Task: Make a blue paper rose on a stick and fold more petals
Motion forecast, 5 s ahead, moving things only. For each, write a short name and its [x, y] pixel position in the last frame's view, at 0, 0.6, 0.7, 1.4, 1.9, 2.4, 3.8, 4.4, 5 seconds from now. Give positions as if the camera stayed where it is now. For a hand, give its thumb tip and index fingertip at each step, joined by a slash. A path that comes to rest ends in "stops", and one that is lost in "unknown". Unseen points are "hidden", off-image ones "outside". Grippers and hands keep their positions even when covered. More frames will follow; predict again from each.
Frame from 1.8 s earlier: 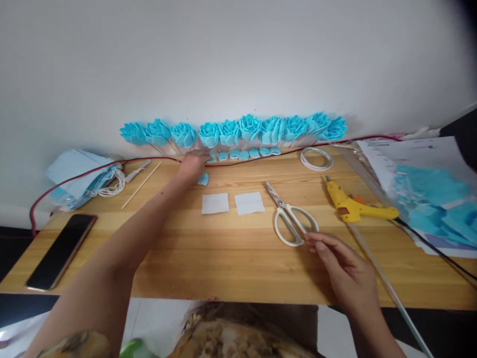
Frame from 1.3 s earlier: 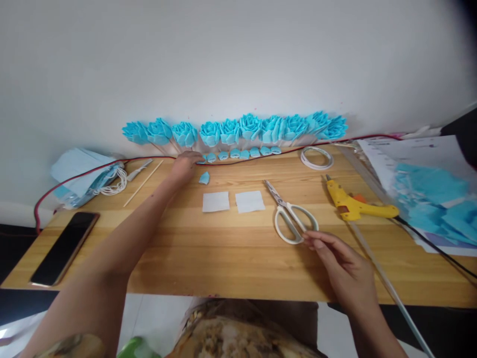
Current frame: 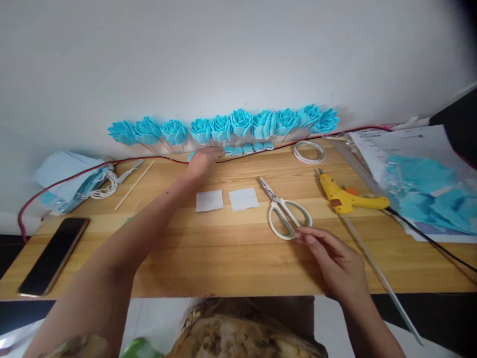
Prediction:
left hand: [212, 159]/[226, 154] [218, 158]/[231, 149] [223, 157]/[236, 148] [239, 154]/[252, 146] [246, 154]/[260, 145] [250, 151]/[261, 147] [263, 156]/[269, 154] [232, 157]/[243, 156] [238, 161]/[244, 157]
right hand: [304, 236]/[296, 230] [303, 237]/[295, 231] [303, 236]/[296, 232] [303, 236]/[295, 232] [304, 238]/[294, 235] [304, 239]/[294, 234] [303, 239]/[294, 234] [301, 239]/[291, 235] [277, 168]/[269, 164]

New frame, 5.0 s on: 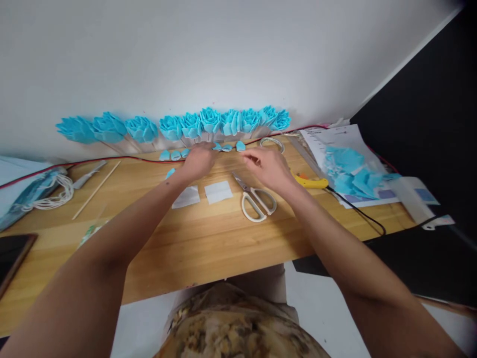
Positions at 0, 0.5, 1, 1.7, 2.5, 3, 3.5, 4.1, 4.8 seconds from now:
folded blue petal: [186, 153] [186, 153] [186, 153] [199, 153] [200, 158] [185, 154] [182, 152] [185, 159] [187, 160]
folded blue petal: hidden hidden hidden [205, 152] [208, 155] [194, 159] hidden hidden [194, 159]
folded blue petal: [241, 146] [227, 148] [229, 149] hidden hidden [239, 147] stops
left hand: [211, 157]/[218, 154] [212, 154]/[218, 152] [212, 158]/[220, 158] [193, 154]/[193, 156] [193, 159]/[193, 162] [166, 156]/[166, 155] [170, 152]/[171, 156] [172, 152]/[173, 155] [161, 158]/[165, 158]
right hand: [246, 160]/[239, 157] [232, 147]/[229, 147] [236, 149]/[232, 148] [211, 152]/[210, 151] [215, 156]/[212, 157] [197, 154]/[195, 155] [190, 150]/[190, 153] [192, 160]/[191, 162] [216, 161]/[215, 165]

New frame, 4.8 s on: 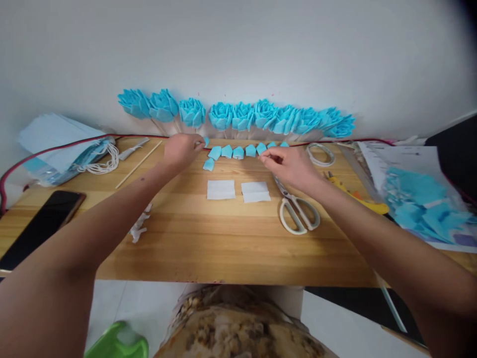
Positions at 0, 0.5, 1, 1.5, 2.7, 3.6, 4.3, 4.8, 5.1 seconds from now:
folded blue petal: [206, 141] [205, 141] [202, 142] [204, 152] stops
left hand: [202, 145]/[203, 146] [200, 143]/[200, 147] [197, 142]/[197, 143] [195, 149]/[197, 146] [202, 142]/[201, 144] [203, 143]/[203, 145] [193, 158]/[194, 162] [172, 203]/[177, 203] [168, 236]/[176, 234]
right hand: [263, 159]/[258, 163] [289, 183]/[283, 185] [301, 191]/[295, 194] [257, 166]/[252, 170] [223, 143]/[219, 145] [222, 142]/[220, 144] [232, 156]/[233, 145] [232, 155]/[232, 142] [244, 153]/[243, 142]

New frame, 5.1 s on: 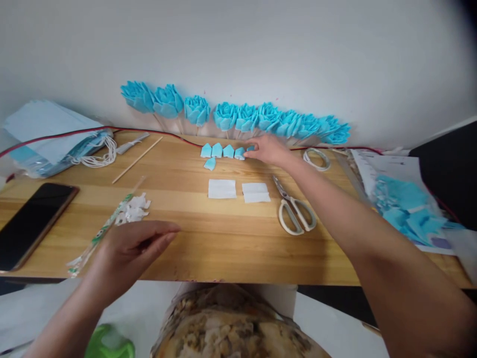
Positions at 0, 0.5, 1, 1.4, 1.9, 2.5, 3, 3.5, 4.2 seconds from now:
left hand: [171, 233]/[178, 232] [167, 243]/[173, 241] [170, 243]/[173, 243] [177, 243]/[176, 242] [174, 241]/[174, 238] [178, 242]/[179, 239] [176, 240]/[176, 238] [180, 240]/[178, 237] [174, 241]/[177, 237]
right hand: [245, 154]/[244, 143] [241, 159]/[240, 148] [259, 152]/[258, 142] [254, 158]/[253, 148] [270, 158]/[265, 146] [267, 157]/[262, 146] [278, 156]/[274, 143] [274, 157]/[271, 147] [285, 157]/[281, 149]

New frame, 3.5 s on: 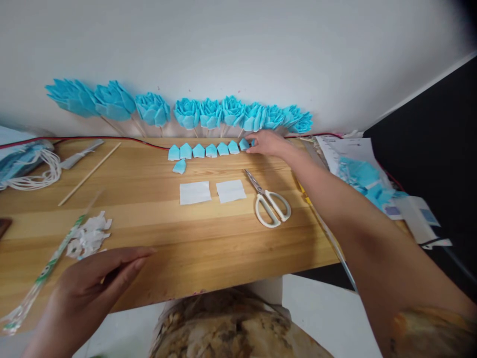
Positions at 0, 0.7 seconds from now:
right hand: [247, 151]/[244, 142] [258, 151]/[254, 143]

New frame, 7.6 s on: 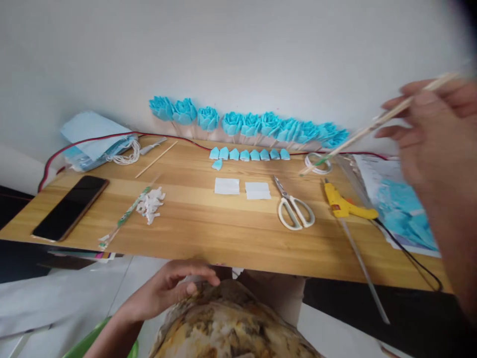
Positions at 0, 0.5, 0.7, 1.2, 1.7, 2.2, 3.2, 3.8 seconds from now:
pair of wooden chopsticks: [384, 119] [252, 207] [249, 206] [242, 198] [297, 181] [271, 207] [265, 216] [262, 220]
clear chopstick wrapper with green print: [365, 131] [251, 206] [249, 206] [233, 214] [168, 219] [134, 205] [133, 205] hidden
single wooden stick: [157, 159] [157, 159] [157, 159] [157, 159] [157, 159] [157, 159] [161, 155] [195, 166]
left hand: [201, 282]/[216, 277] [244, 230]/[251, 226] [241, 228]/[245, 229] [235, 221]/[236, 226] [165, 222]/[173, 220] [135, 213]/[123, 200] [154, 161]/[151, 165] [183, 176]/[182, 178]
right hand: [400, 99]/[385, 92] [262, 184]/[254, 186] [255, 189]/[245, 194] [248, 196]/[235, 197] [332, 157]/[328, 157] [296, 176]/[290, 179] [284, 185]/[278, 186] [282, 185]/[275, 187]

